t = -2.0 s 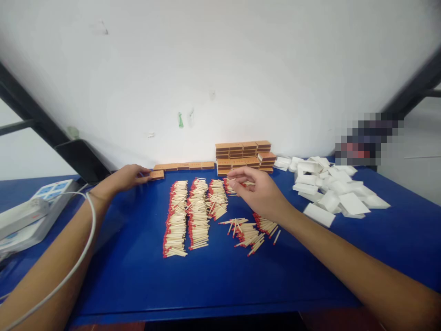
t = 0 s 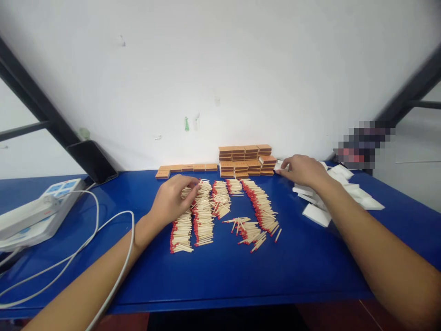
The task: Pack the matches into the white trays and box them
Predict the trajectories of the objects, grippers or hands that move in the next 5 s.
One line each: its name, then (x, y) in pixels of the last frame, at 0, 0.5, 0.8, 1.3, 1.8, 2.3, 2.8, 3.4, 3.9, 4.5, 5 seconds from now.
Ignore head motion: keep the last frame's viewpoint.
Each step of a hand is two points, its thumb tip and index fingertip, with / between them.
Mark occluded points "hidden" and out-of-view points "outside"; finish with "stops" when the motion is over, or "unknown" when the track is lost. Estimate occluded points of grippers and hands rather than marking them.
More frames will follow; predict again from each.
white matchbox tray: (280, 165) (272, 151) (219, 201) (215, 193) (214, 192) (215, 196) (215, 197) (215, 198) (215, 199) (221, 203) (218, 198)
red-tipped match: hidden hidden hidden hidden hidden (238, 200) (237, 200) (237, 199) (238, 199) (222, 206) hidden
left hand: (197, 187)/(199, 184) (201, 190)/(203, 185) (214, 205)/(218, 183) (214, 204)/(210, 188) (213, 204)/(208, 188) (215, 207)/(210, 191) (215, 207)/(210, 192) (215, 208)/(212, 193) (216, 208)/(213, 194) (223, 213)/(219, 198) (220, 208)/(212, 194)
right hand: (278, 171)/(283, 171) (273, 157)/(275, 159) (230, 201)/(230, 209) (237, 191)/(239, 193) (240, 191)/(243, 195) (242, 195)/(244, 198) (243, 202)/(245, 204) (242, 204)/(247, 203) (245, 197)/(247, 200) (226, 204)/(229, 207) (243, 195)/(241, 195)

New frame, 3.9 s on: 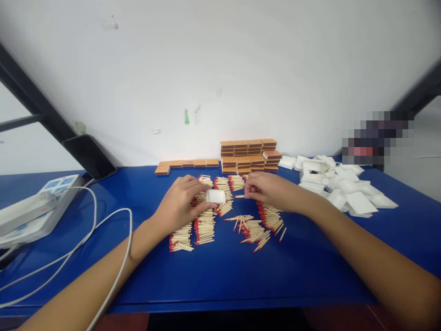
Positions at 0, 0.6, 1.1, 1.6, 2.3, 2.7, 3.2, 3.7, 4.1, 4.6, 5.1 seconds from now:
red-tipped match: (240, 196) (223, 203) hidden hidden hidden hidden hidden hidden hidden hidden hidden
red-tipped match: hidden hidden (239, 195) (239, 195) (224, 202) hidden hidden hidden hidden hidden hidden
red-tipped match: hidden hidden hidden hidden hidden hidden (237, 189) (233, 189) (223, 200) (223, 202) hidden
left hand: (217, 205)/(214, 191) (225, 211)/(220, 195) (221, 206)/(213, 191) (221, 209)/(214, 191) (226, 213)/(219, 196) (224, 213)/(217, 194) (222, 211)/(215, 193) (222, 211)/(215, 194) (226, 213)/(221, 195) (228, 213)/(221, 196) (218, 201)/(209, 188)
right hand: (247, 194)/(250, 197) (227, 201)/(231, 205) (245, 191)/(244, 192) (245, 194)/(247, 197) (228, 202)/(230, 205) (241, 183)/(242, 188) (243, 189)/(242, 193) (237, 187)/(240, 192) (227, 200)/(229, 204) (225, 200)/(228, 204) (243, 183)/(243, 186)

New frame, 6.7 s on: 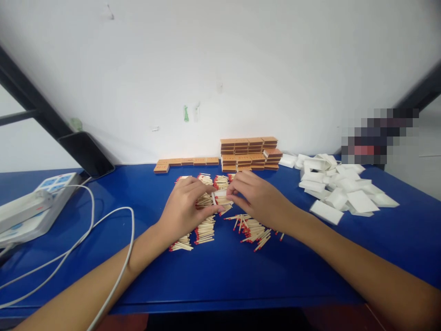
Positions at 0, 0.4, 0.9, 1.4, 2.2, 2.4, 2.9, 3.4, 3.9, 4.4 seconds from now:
pinch of red-tipped matches: hidden hidden (237, 187) (238, 189) (224, 198) hidden hidden hidden hidden hidden
right hand: (228, 195)/(231, 200) (242, 179)/(244, 184) (242, 186)/(245, 189) (243, 188)/(247, 192) (227, 195)/(230, 201) (240, 178)/(240, 183) (243, 185)/(246, 188) (243, 191)/(246, 191) stops

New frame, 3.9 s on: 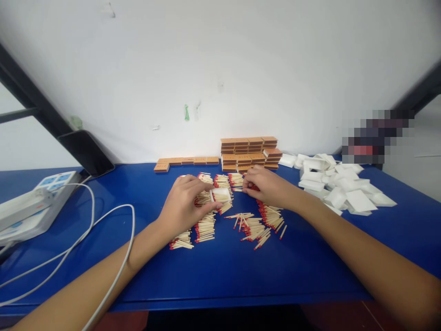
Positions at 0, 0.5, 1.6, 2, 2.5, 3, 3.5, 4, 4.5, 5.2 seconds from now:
white matchbox tray: (220, 195) (221, 196) (223, 196) (222, 195) (224, 197) (222, 194) (221, 195) (211, 184) (219, 195) (216, 187)
pinch of red-tipped matches: hidden hidden hidden (238, 188) (225, 194) hidden hidden hidden hidden hidden
pinch of red-tipped matches: hidden hidden hidden hidden hidden hidden (237, 188) (237, 190) (223, 190) hidden
left hand: (223, 207)/(214, 190) (224, 207)/(215, 190) (225, 207)/(217, 192) (224, 206)/(215, 191) (227, 206)/(220, 192) (225, 206)/(215, 190) (224, 206)/(214, 190) (212, 193)/(203, 181) (221, 207)/(214, 190) (218, 198)/(210, 184)
right hand: (244, 188)/(248, 192) (244, 189)/(247, 192) (239, 183)/(241, 188) (243, 187)/(247, 192) (231, 191)/(234, 200) (243, 180)/(243, 185) (243, 187)/(247, 192) (243, 189)/(246, 193) (229, 189)/(233, 192) (240, 182)/(241, 186)

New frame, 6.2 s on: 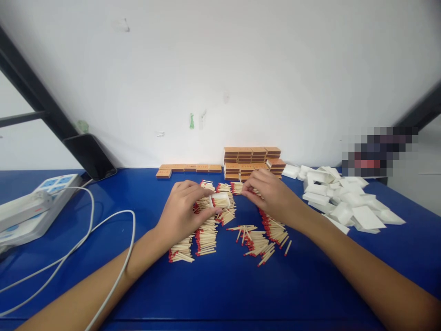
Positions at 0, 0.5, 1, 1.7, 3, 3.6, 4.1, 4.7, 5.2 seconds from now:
white matchbox tray: (220, 200) (225, 204) (222, 200) (225, 203) (224, 213) (224, 202) (224, 203) (227, 207) (228, 211)
pinch of red-tipped matches: (238, 193) (227, 198) hidden hidden hidden hidden hidden hidden hidden
pinch of red-tipped matches: hidden hidden (240, 195) (227, 201) hidden hidden hidden hidden hidden
pinch of red-tipped matches: hidden hidden hidden hidden hidden (240, 198) (241, 200) (229, 203) (228, 208)
left hand: (222, 211)/(215, 195) (225, 214)/(220, 199) (223, 212)/(216, 195) (224, 211)/(219, 197) (233, 228)/(226, 207) (224, 213)/(216, 197) (225, 213)/(216, 197) (230, 220)/(222, 202) (232, 225)/(225, 205)
right hand: (242, 191)/(245, 197) (235, 194)/(233, 200) (246, 194)/(246, 198) (234, 200)/(235, 204) (226, 214)/(230, 220) (245, 197)/(246, 201) (245, 200)/(246, 203) (236, 200)/(238, 205) (234, 205)/(233, 208)

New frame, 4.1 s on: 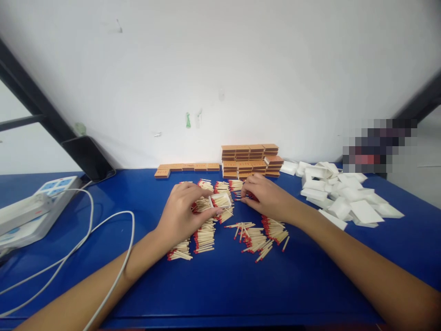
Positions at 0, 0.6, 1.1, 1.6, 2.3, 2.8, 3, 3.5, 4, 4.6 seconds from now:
white matchbox tray: (220, 200) (224, 205) (225, 208) (223, 203) (224, 205) (224, 204) (224, 203) (223, 204) (223, 204) (226, 208)
pinch of red-tipped matches: (238, 198) (226, 200) (225, 206) hidden hidden hidden hidden hidden hidden hidden
pinch of red-tipped matches: hidden hidden hidden (240, 193) (227, 200) hidden hidden hidden hidden hidden
pinch of red-tipped matches: hidden hidden hidden hidden hidden hidden hidden hidden (236, 192) (225, 204)
left hand: (222, 211)/(213, 195) (227, 217)/(219, 200) (229, 222)/(222, 203) (226, 216)/(217, 198) (227, 218)/(219, 200) (227, 216)/(218, 199) (226, 215)/(218, 199) (226, 216)/(218, 199) (225, 216)/(217, 199) (229, 220)/(222, 202)
right hand: (242, 197)/(244, 200) (232, 197)/(235, 202) (231, 203)/(230, 206) (244, 193)/(246, 195) (233, 198)/(235, 203) (243, 187)/(241, 190) (243, 191)/(240, 194) (242, 192)/(236, 194) (239, 191)/(243, 194) (226, 201)/(231, 205)

